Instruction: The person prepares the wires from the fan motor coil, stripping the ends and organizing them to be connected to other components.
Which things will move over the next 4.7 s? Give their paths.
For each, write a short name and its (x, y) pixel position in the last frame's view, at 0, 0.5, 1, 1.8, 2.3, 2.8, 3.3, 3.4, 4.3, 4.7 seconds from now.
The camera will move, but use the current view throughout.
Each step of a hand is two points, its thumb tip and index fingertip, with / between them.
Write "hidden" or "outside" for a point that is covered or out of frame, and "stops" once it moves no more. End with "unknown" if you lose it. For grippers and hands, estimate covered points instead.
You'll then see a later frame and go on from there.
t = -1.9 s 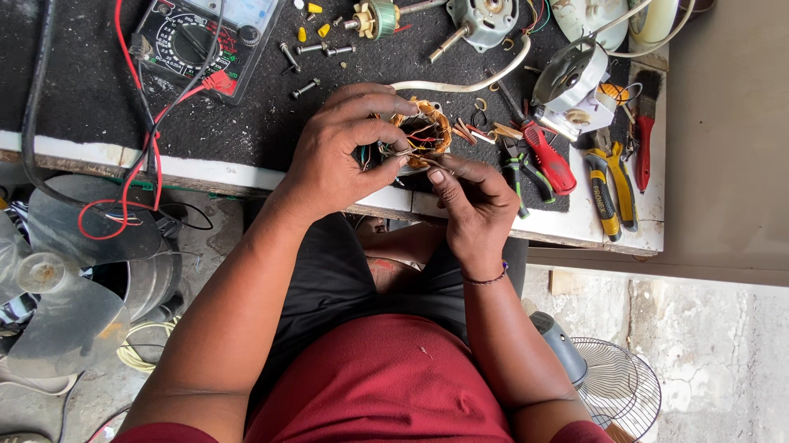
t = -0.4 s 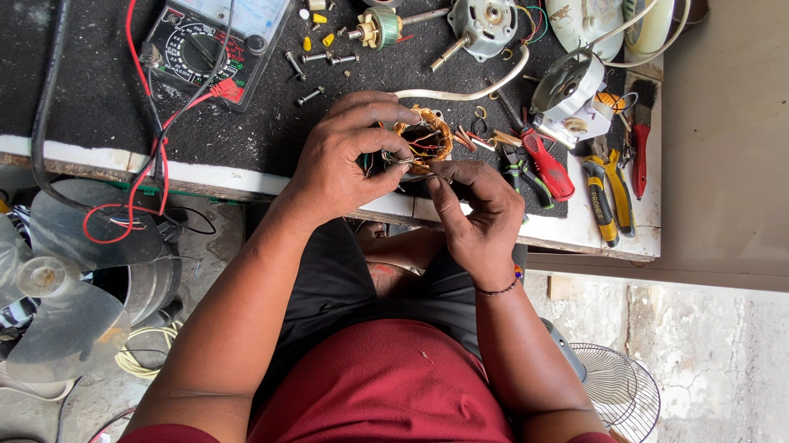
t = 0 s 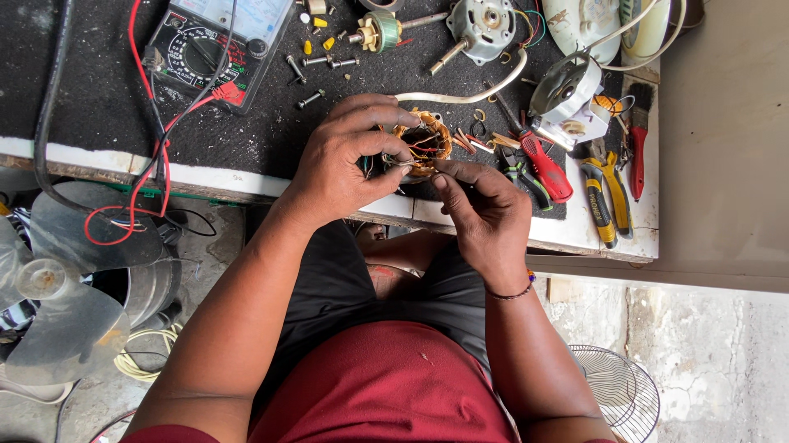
thin pale wire sleeve: (427, 171) (419, 177) (418, 170) (417, 167) (418, 166) (419, 166) (486, 147) (485, 146) hidden hidden
left hand: (407, 162)/(411, 158) (407, 163)/(410, 159) (403, 164)/(409, 157) (401, 158)/(408, 157) (404, 160)/(408, 159) (404, 158)/(406, 159) (400, 160)/(407, 160) (401, 160)/(408, 161) (404, 146)/(407, 122) (420, 166)/(408, 132)
right hand: (441, 175)/(441, 169) (434, 174)/(429, 166) (428, 170)/(426, 160) (434, 167)/(431, 158) (433, 166)/(429, 158) (433, 166)/(429, 157) (499, 159)/(503, 146) (498, 154)/(499, 143) (460, 141)/(467, 135) (470, 137)/(470, 128)

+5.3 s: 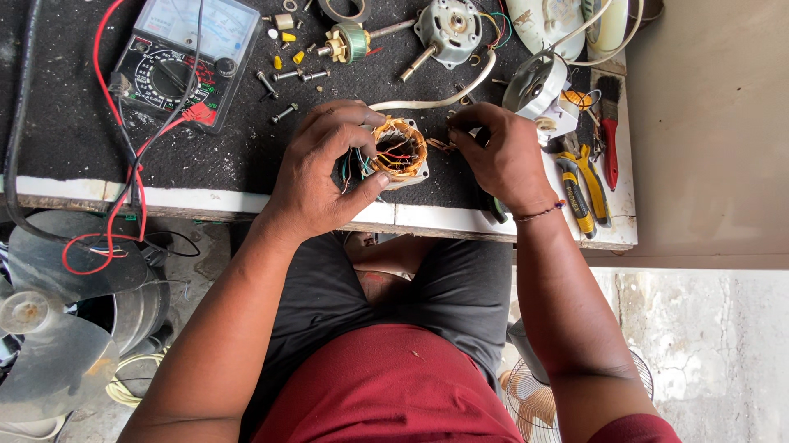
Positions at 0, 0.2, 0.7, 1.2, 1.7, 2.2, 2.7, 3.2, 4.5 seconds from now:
short white insulation sleeve: hidden hidden hidden (450, 122) (409, 178) (392, 187) (395, 186) (392, 181) (418, 180)
left hand: (391, 173)/(374, 157) (397, 175)/(380, 171) (388, 170)/(378, 162) (382, 164)/(375, 156) (390, 182)/(395, 158) (385, 181)/(399, 169) (383, 179)/(390, 172) (385, 178)/(388, 174) (397, 184)/(391, 162)
right hand: (452, 131)/(451, 119) (448, 133)/(445, 123) (438, 147)/(443, 140) (454, 136)/(455, 125) (413, 195)/(420, 176) (398, 203)/(412, 188) (405, 204)/(409, 185) (407, 189)/(405, 187) (429, 189)/(436, 179)

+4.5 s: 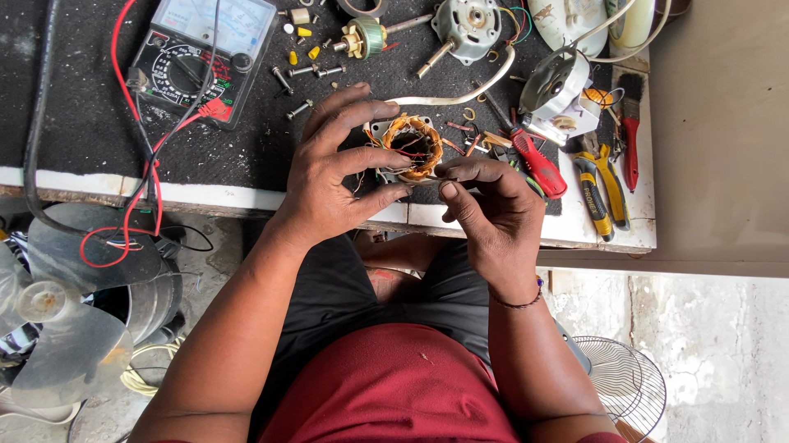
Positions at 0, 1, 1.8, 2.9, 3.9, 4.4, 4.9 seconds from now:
short white insulation sleeve: (434, 180) (445, 184) (436, 201) (422, 177) (424, 171) stops
left hand: (413, 183)/(407, 161) (419, 187)/(406, 159) (434, 202)/(435, 189) (399, 180)/(402, 175) (403, 162)/(406, 158) stops
right hand: (445, 189)/(453, 179) (453, 202)/(467, 193) (440, 207)/(449, 198) (431, 178)/(441, 167) (430, 181)/(430, 168) (448, 178)/(448, 172) (447, 173)/(444, 172)

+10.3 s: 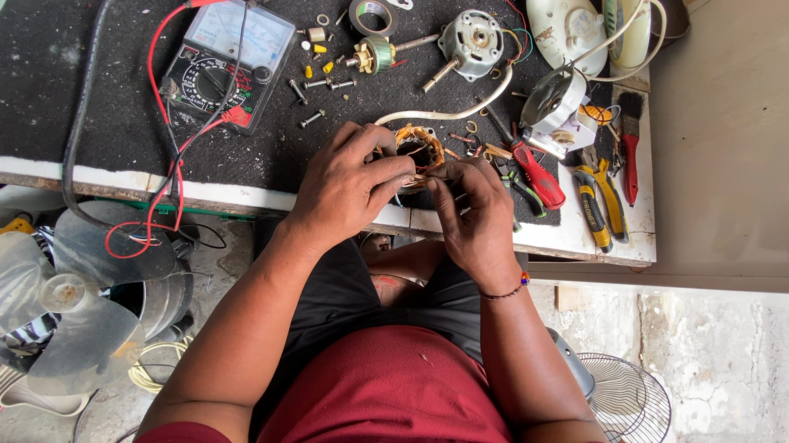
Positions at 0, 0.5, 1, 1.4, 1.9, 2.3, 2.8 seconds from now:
left hand: (408, 169)/(418, 166) (407, 171)/(412, 167) (404, 167)/(409, 162) (404, 169)/(410, 164) (404, 172)/(400, 171) stops

